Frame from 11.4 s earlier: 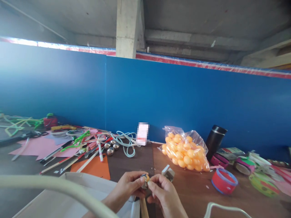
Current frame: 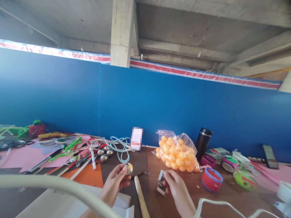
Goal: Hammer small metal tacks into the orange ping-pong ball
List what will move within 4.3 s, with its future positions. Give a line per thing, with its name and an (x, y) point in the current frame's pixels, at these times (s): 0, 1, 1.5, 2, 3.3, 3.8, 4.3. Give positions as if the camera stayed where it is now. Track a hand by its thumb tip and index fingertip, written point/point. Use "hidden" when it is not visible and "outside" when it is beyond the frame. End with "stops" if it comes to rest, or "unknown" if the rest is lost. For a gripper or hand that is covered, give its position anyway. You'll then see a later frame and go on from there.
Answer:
orange ping-pong ball studded with tacks: (129, 169) (136, 177) (136, 178) (139, 182) (139, 185) stops
small metal tack: hidden (151, 181) (148, 182) hidden (143, 184) stops
left hand: (128, 167)/(129, 166) (135, 174)/(138, 174) (135, 175)/(138, 175) (140, 178)/(142, 178) (141, 180)/(143, 182) stops
right hand: (164, 172)/(163, 177) (154, 177)/(153, 181) (150, 179)/(148, 185) unknown

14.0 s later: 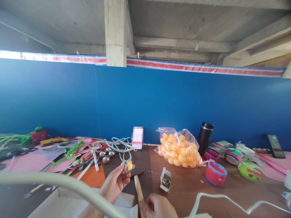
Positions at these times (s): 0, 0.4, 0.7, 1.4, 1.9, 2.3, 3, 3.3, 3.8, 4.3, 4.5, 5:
orange ping-pong ball studded with tacks: (128, 167) (130, 169) (130, 169) (132, 171) (134, 174) (138, 178) (139, 181) (140, 181) (140, 182) stops
small hammer with wooden handle: (140, 195) (135, 208) stops
small metal tack: hidden hidden hidden hidden hidden (150, 182) (149, 183) (146, 184) (147, 186) (143, 186) stops
left hand: (125, 165)/(130, 164) (127, 165)/(133, 164) (127, 166)/(133, 165) (128, 167)/(134, 167) (131, 168)/(136, 169) (134, 171)/(141, 173) (137, 174)/(143, 179) (137, 174)/(142, 179) (138, 174)/(143, 181) (138, 175)/(144, 183) (138, 175)/(144, 184) (138, 176)/(144, 186)
right hand: (145, 201)/(147, 210) (169, 178)/(167, 184) (169, 179)/(166, 180) (168, 181)/(168, 184) (164, 170)/(165, 175) (152, 179)/(153, 185) (151, 181)/(152, 183) (149, 183)/(147, 183) (147, 185)/(149, 187) (145, 187)/(145, 186) (146, 185)/(145, 185) (146, 186)/(147, 189)

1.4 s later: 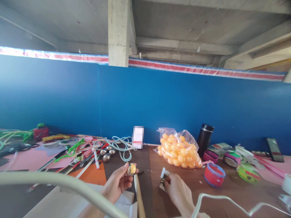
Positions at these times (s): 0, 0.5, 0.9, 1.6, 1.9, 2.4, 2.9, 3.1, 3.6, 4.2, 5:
orange ping-pong ball studded with tacks: (132, 170) (134, 172) (138, 176) (139, 179) (140, 179) (140, 180) stops
small metal tack: hidden hidden (150, 180) (149, 181) (146, 182) (147, 184) (143, 184) stops
left hand: (129, 165)/(134, 165) (131, 167)/(136, 167) (135, 170)/(141, 171) (138, 172)/(143, 177) (137, 172)/(142, 178) (138, 173)/(143, 180) (138, 173)/(144, 181) (138, 173)/(144, 182) (138, 174)/(144, 184) stops
right hand: (167, 180)/(167, 183) (164, 169)/(164, 174) (152, 178)/(153, 183) (151, 179)/(151, 182) (149, 181)/(147, 181) (147, 183)/(149, 185) (145, 185)/(145, 184) (146, 183)/(145, 183) (145, 184)/(147, 187) stops

